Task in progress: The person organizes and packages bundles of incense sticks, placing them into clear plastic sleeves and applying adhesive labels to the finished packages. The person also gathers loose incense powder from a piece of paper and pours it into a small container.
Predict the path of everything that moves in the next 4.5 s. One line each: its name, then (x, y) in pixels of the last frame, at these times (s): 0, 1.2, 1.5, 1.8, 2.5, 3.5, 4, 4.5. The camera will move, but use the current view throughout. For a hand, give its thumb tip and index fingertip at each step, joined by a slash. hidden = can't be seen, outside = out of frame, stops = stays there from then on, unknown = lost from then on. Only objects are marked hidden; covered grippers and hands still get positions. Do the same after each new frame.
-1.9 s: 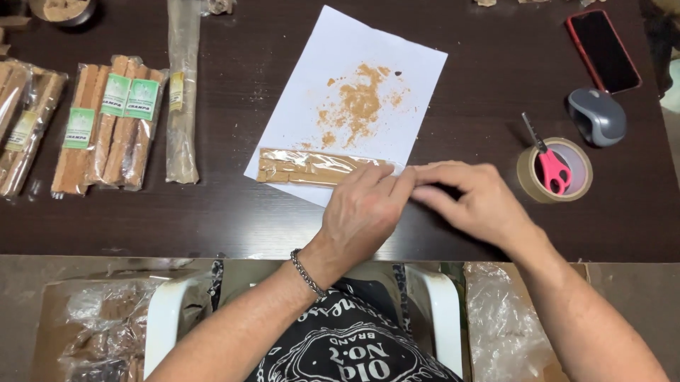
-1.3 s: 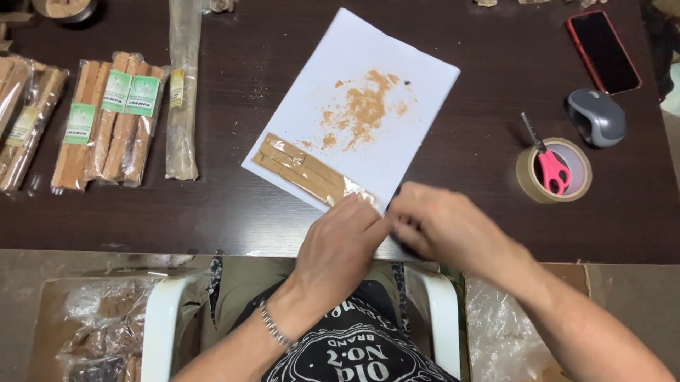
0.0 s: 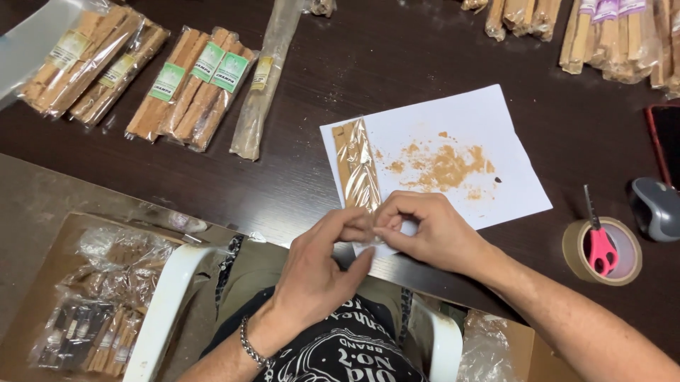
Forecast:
left hand: (372, 254)/(370, 216) (355, 193)/(369, 183) (351, 195)/(366, 186) (351, 193)/(366, 182) (75, 236)/(83, 270) (256, 260)/(271, 273) (372, 199)/(351, 195) (363, 187)/(356, 181)
right hand: (378, 232)/(378, 233) (380, 250)/(368, 236) (364, 295)/(363, 230) (359, 285)/(360, 227) (366, 285)/(361, 231) (368, 283)/(362, 231) (363, 289)/(363, 234) (363, 287)/(365, 233)

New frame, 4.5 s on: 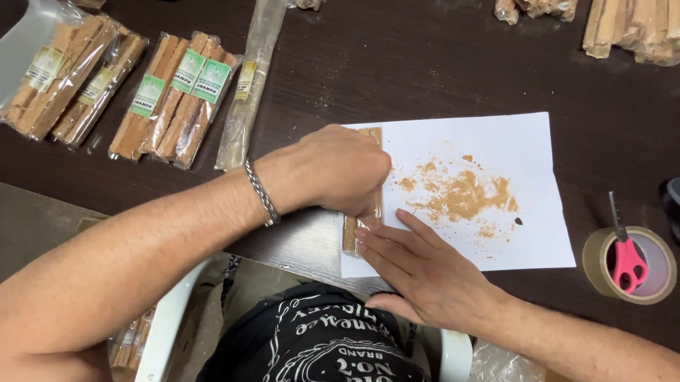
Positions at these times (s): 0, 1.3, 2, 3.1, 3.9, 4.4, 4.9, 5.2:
unlabeled clear pack of incense sticks: (363, 192) (363, 198) (354, 96) (392, 154) (438, 145) (370, 145) (323, 134) (259, 56)
white paper sheet with incense powder: (455, 194) (455, 194) (471, 177) (487, 146) stops
left hand: (360, 197)/(354, 190) (365, 223)/(376, 226) (318, 106)/(368, 93) (397, 215)/(411, 165) (314, 281)/(332, 246) (250, 233)/(254, 197) (391, 103)/(392, 16) (399, 1)/outside
right hand: (362, 307)/(362, 250) (400, 316)/(386, 297) (486, 287)/(506, 245) (371, 231)/(368, 226) (494, 115)/(529, 44) (399, 114)/(420, 66) (385, 125)/outside (388, 205)/(402, 139)

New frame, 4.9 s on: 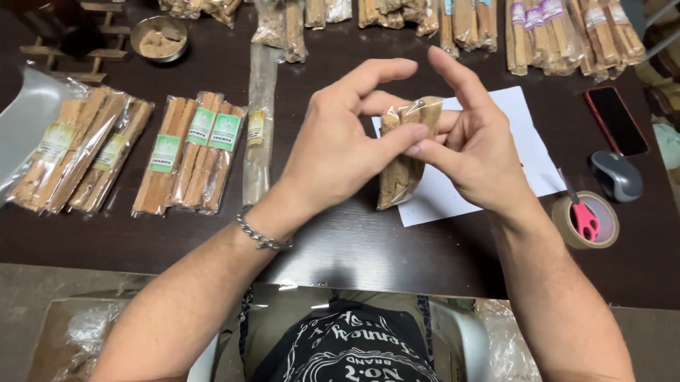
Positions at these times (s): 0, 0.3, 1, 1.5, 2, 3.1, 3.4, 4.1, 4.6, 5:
unlabeled clear pack of incense sticks: (405, 152) (416, 107) (373, 171) (365, 176) stops
empty plastic sleeve with yellow label: (259, 125) (259, 125) (259, 125) (259, 125) (260, 136) (287, 54) (266, 89) (264, 97) (259, 96) (258, 94)
left hand: (421, 127)/(413, 69) (424, 61)/(393, 16) (381, 120)/(361, 93) (282, 131)/(252, 111) (265, 153)/(245, 131) (291, 96)/(291, 91) (282, 121)/(283, 103) (277, 117)/(281, 99) (274, 110)/(281, 103) (274, 110)/(279, 107)
right hand: (406, 145)/(432, 52) (409, 209)/(406, 155) (435, 335)/(445, 339) (459, 334)/(444, 338) (334, 161)/(330, 144) (284, 91)/(287, 54) (282, 103)/(275, 80) (284, 99)/(283, 79) (279, 102)/(283, 85) (279, 103)/(286, 89)

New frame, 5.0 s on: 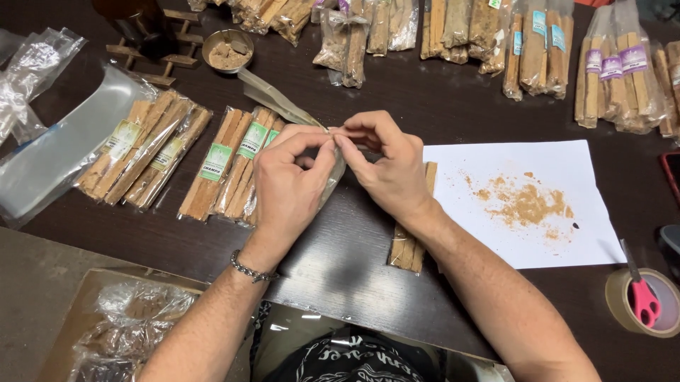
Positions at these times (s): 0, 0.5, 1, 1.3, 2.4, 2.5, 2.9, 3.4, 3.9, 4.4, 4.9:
empty plastic sleeve with yellow label: (319, 126) (318, 125) (318, 124) (319, 125) (323, 123) (323, 122) (327, 123) (327, 124) (332, 127) (334, 119) (340, 127)
left hand: (332, 144)/(337, 142) (331, 143)/(335, 145) (329, 144)/(332, 145) (329, 144)/(333, 145) (343, 149)/(339, 138) (347, 156)/(342, 141) (341, 164)/(344, 138) (339, 165)/(340, 139) (333, 157)/(327, 128) (321, 151)/(292, 126) (326, 140)/(328, 113)
right hand: (338, 138)/(347, 125) (343, 133)/(353, 121) (348, 129)/(358, 114) (347, 128)/(358, 111) (340, 129)/(336, 123) (343, 127)/(338, 123) (349, 123)/(343, 128) (353, 119)/(346, 125) (332, 144)/(335, 150) (331, 139)/(329, 139) (331, 145)/(322, 153)

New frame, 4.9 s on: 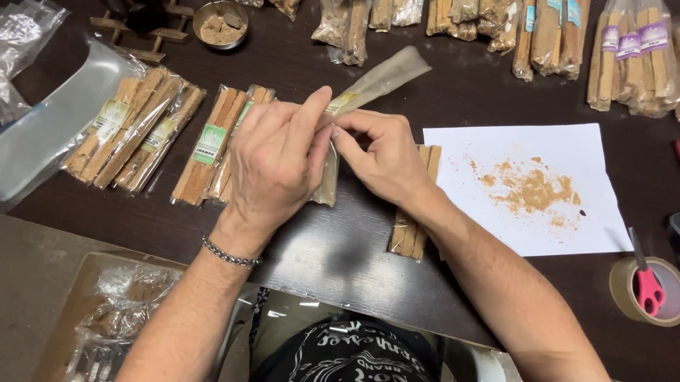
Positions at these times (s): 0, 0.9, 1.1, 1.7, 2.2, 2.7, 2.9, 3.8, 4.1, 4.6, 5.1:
empty plastic sleeve with yellow label: (340, 106) (331, 113) (332, 116) (331, 123) (329, 121) (330, 127) (330, 127) (307, 131) (304, 123) (296, 128) (312, 113)
left hand: (325, 120)/(328, 90) (309, 125)/(277, 87) (321, 131)/(308, 98) (313, 133)/(307, 117) (319, 135)/(317, 119) (316, 137)/(318, 136) (315, 137)/(308, 131) (277, 103)/(278, 93) (295, 106)/(270, 82) (286, 101)/(265, 82) (321, 120)/(317, 129)
right hand: (330, 126)/(321, 134) (331, 126)/(318, 138) (331, 129)/(318, 142) (325, 137)/(321, 157) (326, 134)/(320, 156) (325, 139)/(326, 163) (322, 138)/(327, 163) (344, 151)/(336, 161) (342, 163)/(335, 133) (337, 153)/(329, 152) (332, 116)/(332, 118)

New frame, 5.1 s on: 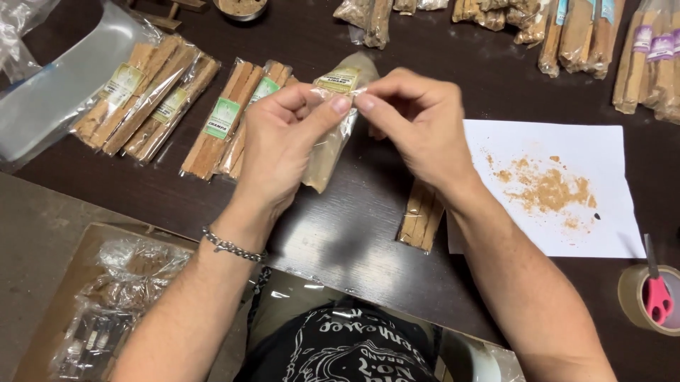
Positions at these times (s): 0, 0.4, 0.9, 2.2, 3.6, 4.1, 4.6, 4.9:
empty plastic sleeve with yellow label: (338, 92) (336, 102) (334, 109) (335, 116) (336, 125) (326, 101) (315, 107) (312, 96)
left hand: (348, 100)/(342, 109) (350, 117)/(350, 120) (357, 127)/(359, 130) (349, 132)/(359, 142) (341, 139)/(346, 155) (332, 126)/(292, 94) (357, 119)/(353, 103) (346, 114)/(353, 111)
right hand: (358, 96)/(358, 99) (355, 113)/(352, 109) (357, 118)/(352, 114) (351, 128)/(359, 126) (358, 136)/(362, 136) (371, 96)/(369, 103) (364, 99)/(360, 107) (365, 102)/(362, 111)

